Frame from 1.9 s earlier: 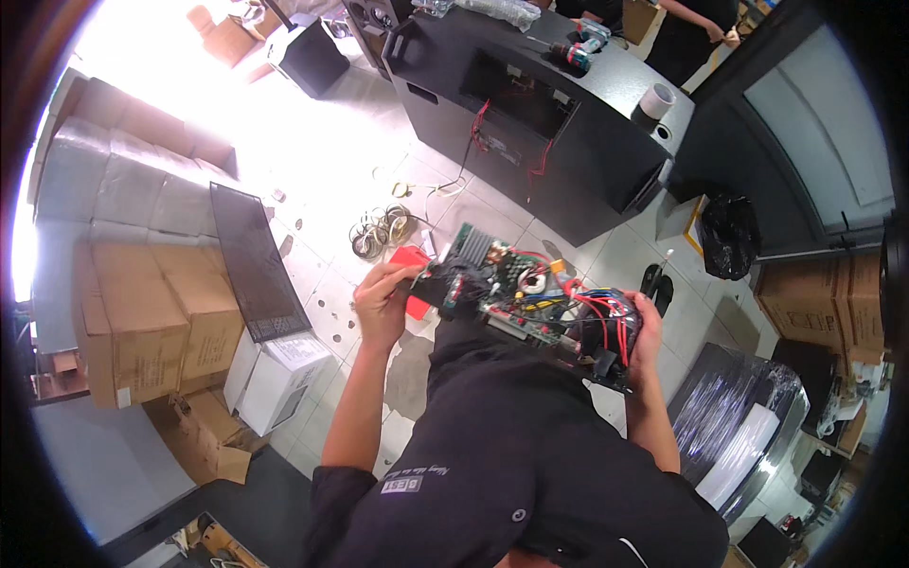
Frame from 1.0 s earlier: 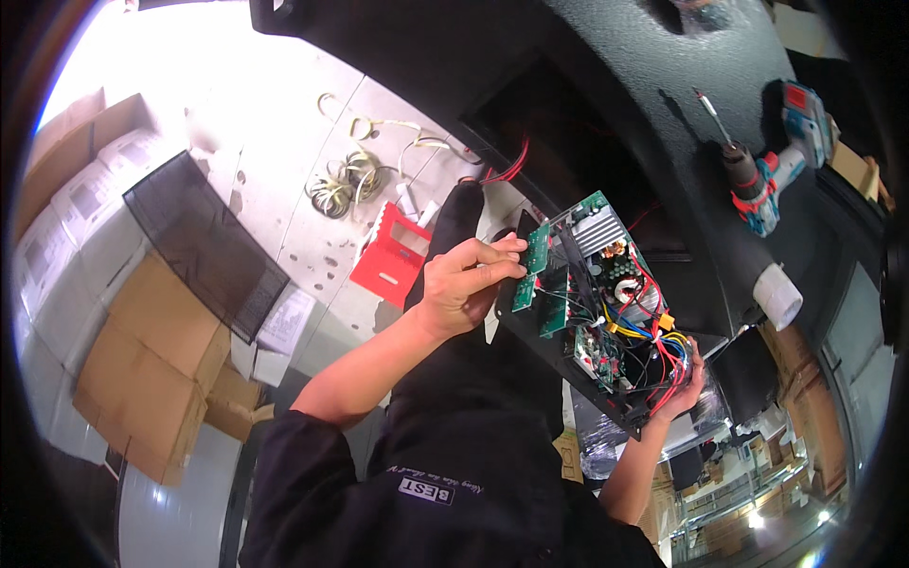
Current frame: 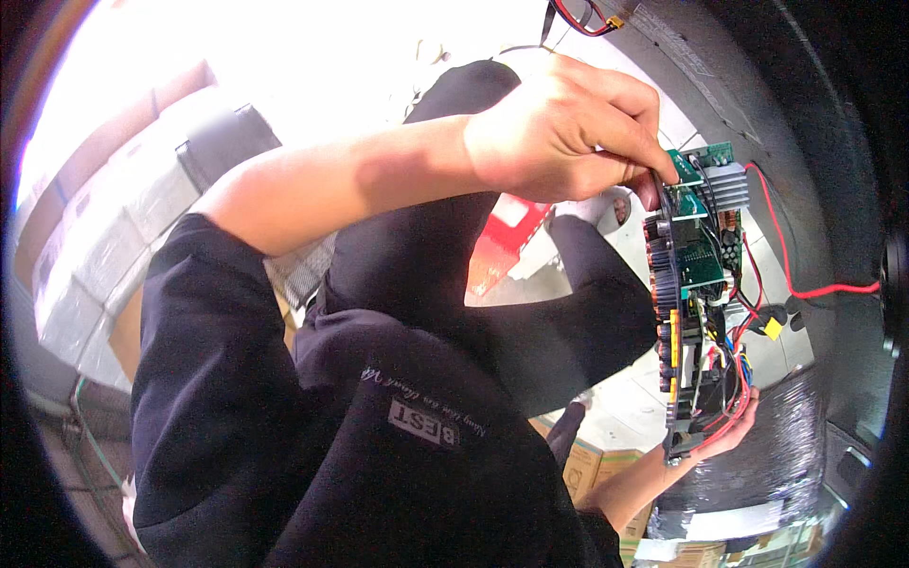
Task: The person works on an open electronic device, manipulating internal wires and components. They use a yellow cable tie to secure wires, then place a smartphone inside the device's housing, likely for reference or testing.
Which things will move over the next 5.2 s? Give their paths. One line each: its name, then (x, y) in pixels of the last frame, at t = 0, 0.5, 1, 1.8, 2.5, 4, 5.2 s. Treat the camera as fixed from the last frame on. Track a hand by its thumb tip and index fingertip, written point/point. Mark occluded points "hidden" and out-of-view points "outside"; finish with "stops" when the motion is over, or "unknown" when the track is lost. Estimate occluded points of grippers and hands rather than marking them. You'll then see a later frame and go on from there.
amplifier module with circuit boards and wires: (703, 298) (672, 268) (608, 282) (606, 305) (635, 296) (568, 344) (568, 344)
black foam tape with yellow backing: (422, 122) (422, 122) (422, 122) (422, 122) (467, 78) (503, 269) (476, 260)
left hand: (623, 164)/(663, 180) (531, 164)/(564, 154) (418, 158)/(408, 136) (460, 230)/(487, 241) (489, 99)/(479, 77) (398, 412)/(412, 405) (405, 306)/(409, 310)
right hand: (754, 410)/(752, 391) (748, 432)/(760, 402) (683, 465)/(695, 445) (622, 455)/(637, 452) (607, 476)/(659, 461) (421, 358)/(431, 309) (408, 316)/(413, 322)

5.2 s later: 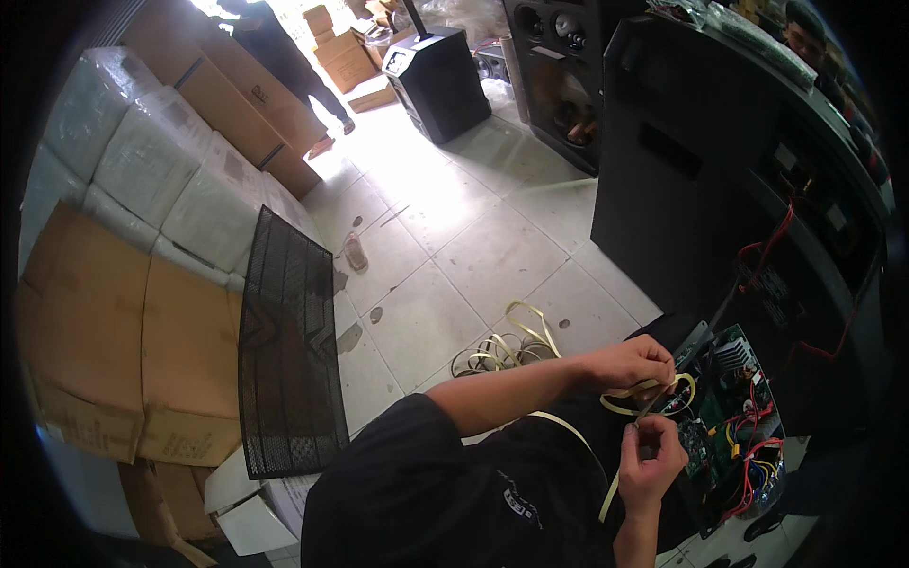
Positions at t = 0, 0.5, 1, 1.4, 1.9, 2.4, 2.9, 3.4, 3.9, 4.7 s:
black foam tape with yellow backing: (656, 402) (651, 422) (660, 462) (654, 450) (660, 461) (659, 459) (649, 490) (625, 488) (651, 456) (659, 451)
left hand: (670, 381)/(663, 393) (650, 408)/(642, 419) (669, 404)/(677, 414) (696, 305)/(715, 303) (681, 314)/(694, 322) (641, 320)/(651, 294) (617, 290)/(633, 283) (571, 365)/(582, 351) (611, 359)/(614, 357) (661, 425)/(683, 401)
right hand: (632, 427)/(643, 426) (681, 408)/(678, 398) (673, 477)/(659, 477) (608, 538)/(613, 531) (626, 566)/(628, 565) outside outside (684, 524)/(679, 529) (845, 428)/(838, 425) (648, 494)/(692, 452)

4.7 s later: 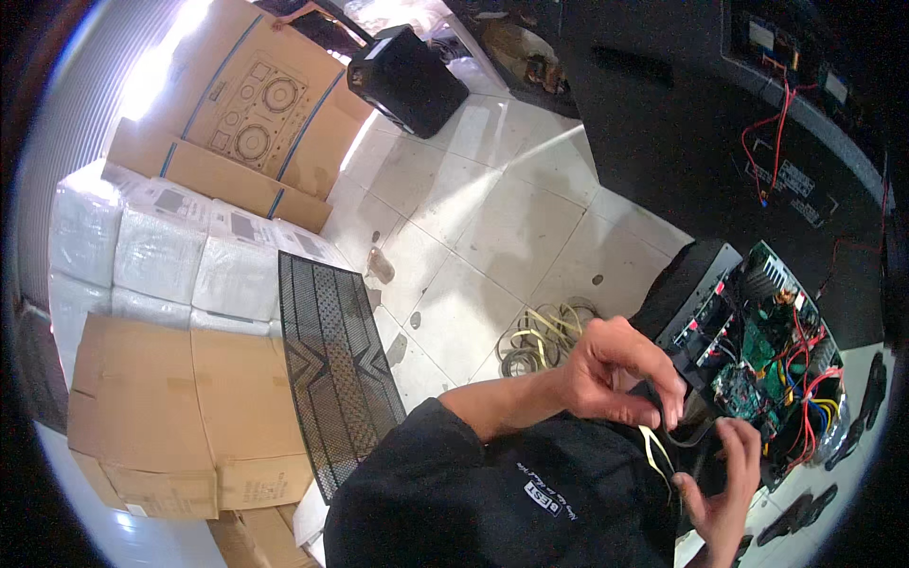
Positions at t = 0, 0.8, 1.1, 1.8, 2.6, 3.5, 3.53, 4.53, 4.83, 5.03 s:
black foam tape with yellow backing: (675, 437) (690, 381) (703, 379) (702, 423) (719, 424) (716, 426) (715, 424) (715, 426) (717, 430) (725, 433)
left hand: (651, 424)/(675, 393) (594, 293)/(615, 271) (617, 276)/(618, 251) (619, 332)/(616, 325) (652, 339)/(648, 335) (642, 325)/(639, 311) (640, 324)/(638, 311) (641, 386)/(663, 361) (660, 429)/(688, 405) (667, 443)/(698, 422)
right hand: (676, 480)/(723, 426) (747, 503)/(754, 488) (778, 521)/(784, 512) (776, 522)/(776, 526) (782, 517)/(780, 522) (777, 519)/(777, 523) (777, 517)/(777, 522) (774, 501)/(773, 506) stops

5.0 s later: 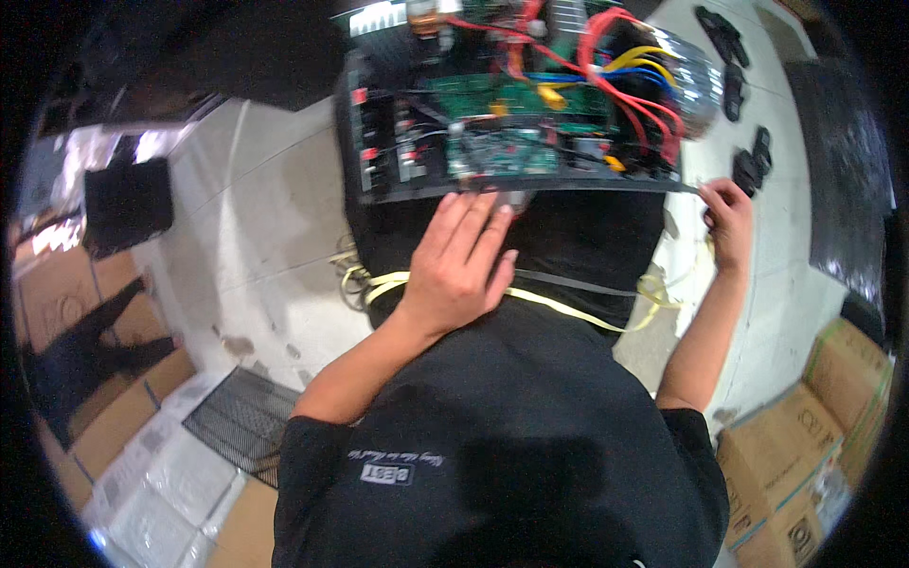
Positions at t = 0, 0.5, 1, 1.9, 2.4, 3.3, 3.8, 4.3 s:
black foam tape with yellow backing: (568, 185) (644, 185) (681, 190) (713, 265) (700, 276) (722, 141) (664, 128) (656, 128)
left hand: (504, 254)/(507, 209) (587, 278)/(599, 204) (646, 289)/(655, 208) (641, 295)/(650, 222) (680, 244)/(705, 205) (743, 59)/(730, 40) (653, 59)/(644, 49) (641, 59)/(631, 49)
right hand: (703, 189)/(706, 194) (693, 186)/(698, 191) (687, 184)/(688, 190) (684, 191)/(687, 184) (705, 231)/(729, 197) (712, 211)/(690, 207) (674, 192)/(665, 211) (668, 192)/(666, 215)

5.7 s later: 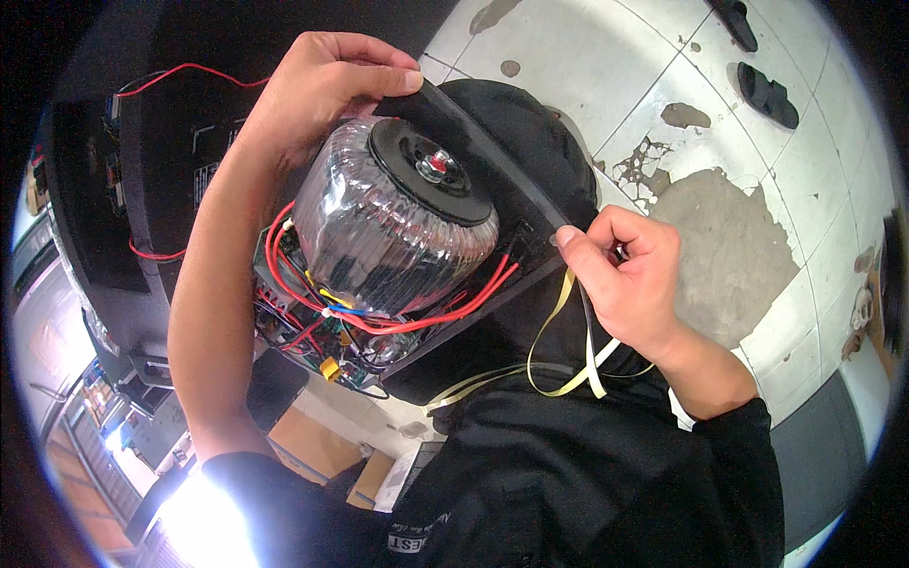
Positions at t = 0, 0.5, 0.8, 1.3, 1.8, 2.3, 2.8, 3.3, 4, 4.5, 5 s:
black foam tape with yellow backing: (494, 153) (493, 151) (499, 148) (560, 210) (573, 232) (585, 268) (590, 272) (597, 287) (749, 351) (572, 407) (545, 458)
left hand: (415, 83)/(409, 76) (414, 79)/(408, 70) (410, 74)/(404, 63) (394, 71)/(410, 53) (390, 71)/(404, 49) (424, 54)/(415, 58) (568, 198)/(574, 173) (582, 198)/(582, 182) (636, 241)/(638, 210) (517, 412)/(513, 412) (466, 385)/(455, 360)
right hand: (563, 233)/(589, 265) (567, 232)/(604, 254) (558, 222)/(584, 218) (490, 143)/(528, 148) (415, 64)/(448, 78) (573, 225)/(589, 257) (589, 237)/(592, 256) (618, 228)/(628, 223) (796, 282)/(807, 267) (582, 426)/(580, 343) (592, 480)/(608, 426)

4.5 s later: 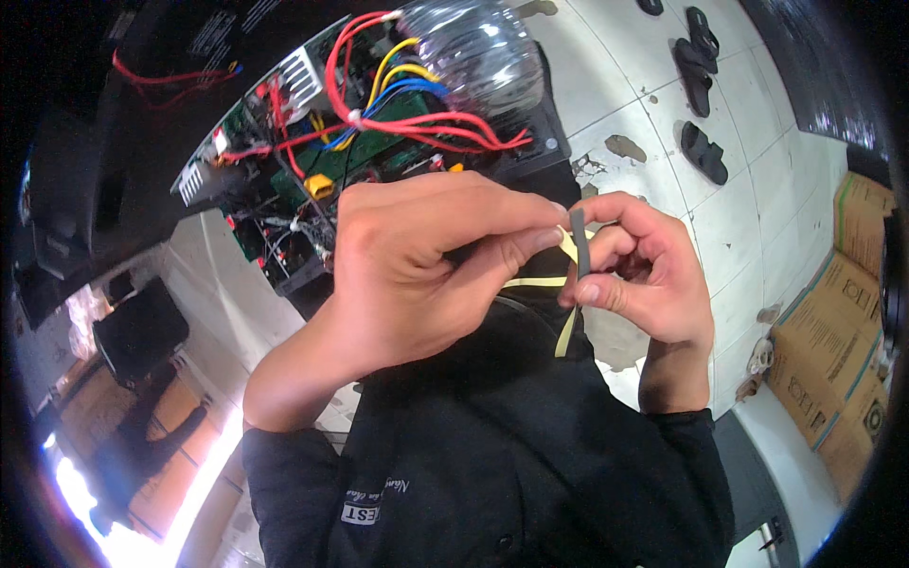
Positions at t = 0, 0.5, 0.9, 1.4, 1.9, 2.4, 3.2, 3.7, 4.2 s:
black foam tape with yellow backing: (577, 248) (552, 304) (516, 324) (380, 409) (428, 393) (564, 345) (80, 315) (220, 225) (284, 51)
left hand: (535, 236)/(541, 221) (455, 237)/(453, 203) (498, 372)/(499, 317) (355, 464)/(350, 444) (344, 565)/outside unknown
right hand: (573, 290)/(570, 212) (604, 325)/(640, 214) (598, 269)/(545, 302) (401, 352)/(361, 342) (580, 153)/(577, 141) (712, 183)/(712, 176) (533, 283)/(498, 197) (663, 139)/(659, 104) outside

